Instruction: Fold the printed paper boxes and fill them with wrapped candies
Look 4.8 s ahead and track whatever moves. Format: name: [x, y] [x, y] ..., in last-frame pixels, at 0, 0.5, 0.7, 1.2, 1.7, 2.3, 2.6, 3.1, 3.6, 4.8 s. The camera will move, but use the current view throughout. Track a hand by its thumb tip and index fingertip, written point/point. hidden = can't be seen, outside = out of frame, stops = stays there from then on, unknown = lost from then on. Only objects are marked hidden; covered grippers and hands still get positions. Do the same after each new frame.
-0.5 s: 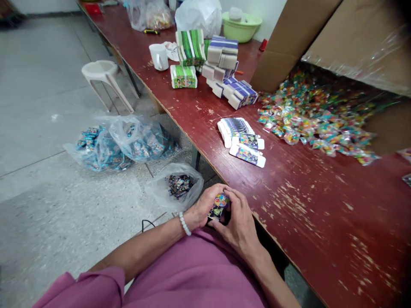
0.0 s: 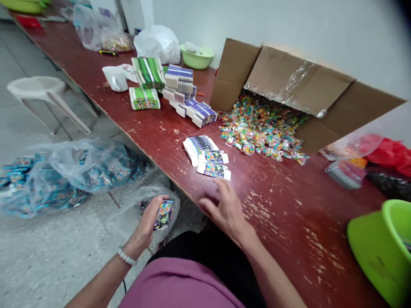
colorful printed paper box: [214, 170] [212, 170] [213, 172] [213, 176] [213, 176] [214, 178] [220, 189] [227, 199] [230, 201] [231, 201]
right hand: [192, 221]/[200, 189] [214, 176]/[221, 166] [218, 179]/[222, 167] [222, 183]/[220, 171] [225, 185]/[220, 175] [233, 190]/[225, 186] [243, 192]/[237, 189] [251, 200]/[239, 192] [235, 214]/[240, 195] [245, 195]/[257, 183]

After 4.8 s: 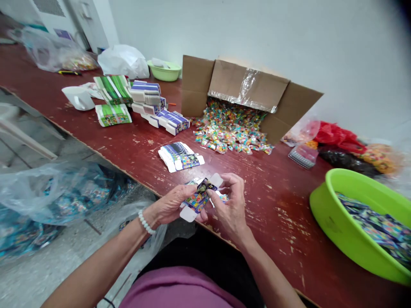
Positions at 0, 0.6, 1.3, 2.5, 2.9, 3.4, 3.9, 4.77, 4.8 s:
colorful printed paper box: [200, 198] [198, 206] [195, 209] [193, 230] [185, 233] [187, 230] [187, 222] [164, 239] [166, 237]
left hand: [199, 188]/[209, 201] [200, 201]/[208, 196] [199, 205]/[202, 197] [194, 216]/[193, 215] [186, 205]/[197, 205] [192, 206]/[199, 200] [192, 207]/[193, 201] [166, 245]/[176, 236] [168, 240]/[177, 231]
right hand: [212, 190]/[220, 177] [211, 201]/[214, 202] [203, 200]/[200, 198] [200, 212]/[202, 202] [196, 214]/[196, 214] [194, 209]/[196, 213] [197, 194]/[194, 198] [231, 162]/[229, 166] [232, 163]/[229, 167]

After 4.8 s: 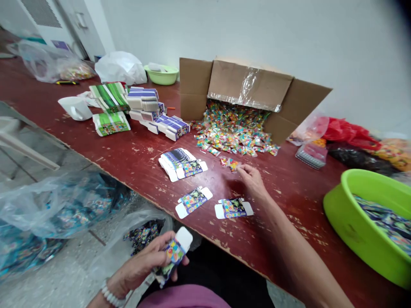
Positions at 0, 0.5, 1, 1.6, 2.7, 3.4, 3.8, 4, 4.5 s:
colorful printed paper box: [171, 258] [194, 257] [195, 273] [198, 280] [198, 285] [197, 285] [198, 277] [199, 270] [195, 270]
clear packet of red and yellow candy: [234, 165] [219, 241] [222, 255] [214, 263] [215, 267] [213, 263] [209, 255] [210, 252] [211, 246]
left hand: [173, 262]/[183, 249] [193, 272]/[207, 252] [193, 291]/[210, 267] [207, 299]/[216, 270] [211, 271]/[214, 274] [213, 273]/[214, 271] [214, 265]/[215, 259] [215, 263]/[215, 253] [198, 236]/[213, 252]
right hand: [238, 169]/[235, 173] [227, 242]/[231, 246] [231, 261]/[232, 261] [224, 262]/[229, 266] [223, 260]/[229, 268] [223, 260]/[228, 266] [211, 258]/[219, 251] [211, 252]/[217, 253] [217, 243]/[220, 247]

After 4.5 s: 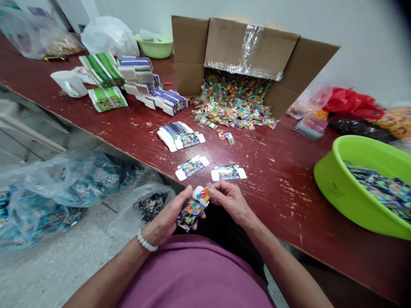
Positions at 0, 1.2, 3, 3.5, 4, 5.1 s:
colorful printed paper box: [192, 167] [192, 167] [192, 167] [192, 167] [193, 164] [194, 205]
right hand: [209, 190]/[212, 196] [214, 192]/[211, 187] [129, 211]/[131, 198] unknown

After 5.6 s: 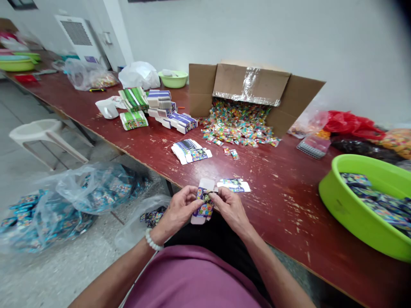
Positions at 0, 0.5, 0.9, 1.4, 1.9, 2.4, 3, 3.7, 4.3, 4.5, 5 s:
colorful printed paper box: [204, 204] [205, 212] [205, 211] [203, 212] [200, 211] [200, 208] [192, 224] [195, 200] [197, 213] stops
clear packet of colorful candy: [234, 154] [234, 154] [234, 154] [234, 154] [234, 154] [234, 154] [232, 150] [216, 180] [205, 203] hidden hidden
left hand: [207, 201]/[203, 195] [207, 204]/[203, 195] [208, 203]/[204, 193] [208, 197]/[213, 190] [203, 198]/[207, 188] [206, 194]/[208, 186] [195, 221]/[194, 215] [198, 203]/[200, 196] [200, 199]/[207, 203] [196, 194]/[205, 200] [201, 200]/[205, 199]
right hand: [210, 195]/[210, 194] [212, 192]/[212, 197] [212, 194]/[211, 195] [210, 194]/[209, 194] [208, 196]/[208, 200] [205, 194]/[202, 195] [232, 152]/[234, 153] [221, 182]/[222, 177] [214, 193]/[215, 186] [208, 198]/[208, 192] [201, 205]/[202, 198]

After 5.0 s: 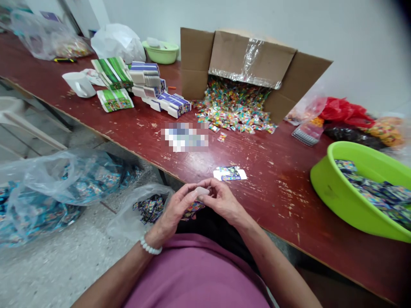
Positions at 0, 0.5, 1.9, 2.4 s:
colorful printed paper box: [192, 205] [191, 208] [178, 207] hidden
left hand: [198, 191]/[202, 189] [193, 185]/[202, 190] [177, 192]/[181, 190] [171, 189]/[170, 181]
right hand: [197, 196]/[198, 188] [197, 191]/[195, 189] [183, 222]/[185, 186] [229, 184]/[234, 172]

